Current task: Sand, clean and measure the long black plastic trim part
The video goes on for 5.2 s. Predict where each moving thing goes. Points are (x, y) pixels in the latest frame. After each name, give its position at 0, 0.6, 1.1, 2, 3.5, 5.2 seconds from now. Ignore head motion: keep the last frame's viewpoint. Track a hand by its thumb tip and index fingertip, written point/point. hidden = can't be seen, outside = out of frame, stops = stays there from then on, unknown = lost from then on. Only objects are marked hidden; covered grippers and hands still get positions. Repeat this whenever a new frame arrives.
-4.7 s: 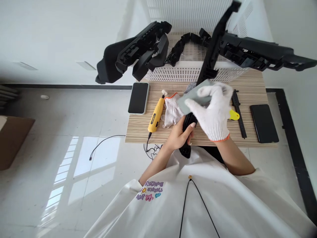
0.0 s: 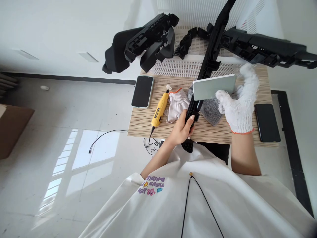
long black plastic trim part: (208, 66) (208, 68) (206, 68) (205, 72) (207, 67) (199, 67)
white and green sanding block: (214, 87) (216, 95) (207, 98) (225, 73) (220, 88) (203, 139)
left hand: (194, 116)/(190, 121) (195, 116)/(191, 120) (194, 116)/(192, 119) (195, 117)/(190, 121) (194, 117)/(191, 121) (199, 118)/(201, 108)
right hand: (215, 95)/(231, 73) (228, 101)/(225, 98) (207, 102)/(215, 101) (220, 94)/(238, 72) (223, 85)/(223, 89) (209, 137)/(209, 128)

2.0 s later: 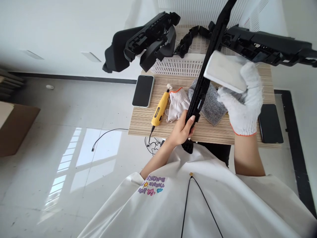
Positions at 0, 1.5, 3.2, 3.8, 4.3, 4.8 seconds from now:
long black plastic trim part: (206, 71) (208, 66) (200, 66) (199, 61) (193, 62) (193, 64)
white and green sanding block: (225, 72) (219, 88) (202, 139) (210, 133) (234, 114) (212, 137)
left hand: (195, 117)/(190, 121) (194, 117)/(191, 121) (199, 117)/(201, 108) (202, 108)/(203, 98) (201, 108)/(200, 94) (199, 108)/(199, 99)
right hand: (220, 93)/(239, 71) (223, 84)/(223, 88) (208, 137)/(209, 128) (218, 131)/(216, 124) (228, 128)/(245, 101) (217, 129)/(218, 128)

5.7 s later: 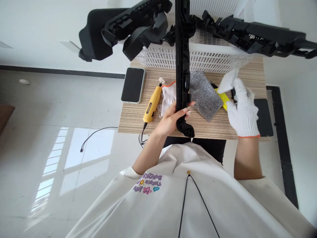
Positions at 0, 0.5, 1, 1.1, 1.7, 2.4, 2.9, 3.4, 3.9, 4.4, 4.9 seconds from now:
long black plastic trim part: (183, 58) (184, 49) (213, 42) (211, 33) outside outside outside outside outside outside outside
yellow rotary tool: (153, 104) (153, 104) (153, 104) (156, 96) hidden outside outside outside outside hidden hidden
left hand: (188, 109)/(190, 101) (176, 100)/(183, 95) (166, 111)/(153, 86) (161, 114)/(148, 95) unknown
right hand: (234, 101)/(241, 81) (208, 108)/(205, 100) (204, 103)/(199, 102) (215, 98)/(206, 103) (268, 16)/(238, 35) outside outside outside outside outside outside

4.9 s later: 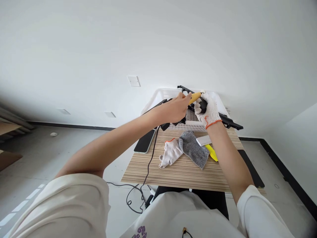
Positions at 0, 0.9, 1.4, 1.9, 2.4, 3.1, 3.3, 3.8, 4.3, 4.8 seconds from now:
long black plastic trim part: (191, 93) (194, 94) (193, 94) (192, 94) (192, 93) (190, 97) (189, 100) (195, 95) (193, 96) (189, 114)
yellow rotary tool: (194, 98) (186, 94) (185, 92) (182, 90) (181, 90) (175, 83) (170, 87) (107, 169) (157, 148) (155, 148)
left hand: (185, 112)/(202, 97) (179, 106)/(185, 94) (179, 105)/(185, 91) (178, 102)/(183, 89) (178, 102)/(181, 89) (172, 92)/(174, 82) (166, 96)/(167, 86) (104, 183)/(108, 160) (156, 158)/(155, 147) (189, 162)/(194, 154)
right hand: (202, 92)/(200, 97) (204, 94)/(198, 97) (204, 94)/(198, 96) (204, 93)/(198, 96) (204, 92)/(197, 97) (200, 100)/(194, 104) (196, 106)/(191, 111) (205, 130)/(201, 134) (208, 144)/(202, 143) (194, 167)/(188, 167)

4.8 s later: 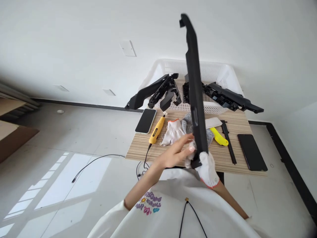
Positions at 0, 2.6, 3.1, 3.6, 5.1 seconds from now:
long black plastic trim part: (196, 93) (192, 104) hidden hidden (184, 116)
grey cloth: (189, 126) (193, 121) (188, 114) (192, 115) (198, 81)
left hand: (194, 147)/(198, 138) (186, 145)/(190, 147) unknown
right hand: (198, 151)/(191, 150) (175, 135)/(185, 120) (171, 133)/(184, 114) (170, 127)/(184, 109) (182, 87)/(188, 74)

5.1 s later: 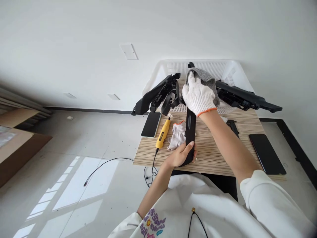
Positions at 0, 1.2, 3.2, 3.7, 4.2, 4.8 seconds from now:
long black plastic trim part: (191, 119) (188, 119) (194, 109) (194, 102) (198, 103) (196, 100)
grey cloth: (206, 82) (201, 90) (207, 134) (196, 121) (200, 127) (198, 122)
left hand: (195, 142)/(196, 151) (193, 141)/(195, 150) (196, 147)/(194, 153) (195, 145)/(194, 155) (194, 149)/(192, 152) (193, 157)/(191, 152)
right hand: (188, 88)/(194, 75) (187, 85)/(193, 74) (194, 147)/(188, 136) (189, 131)/(187, 118) (191, 137)/(190, 127) (189, 132)/(188, 119)

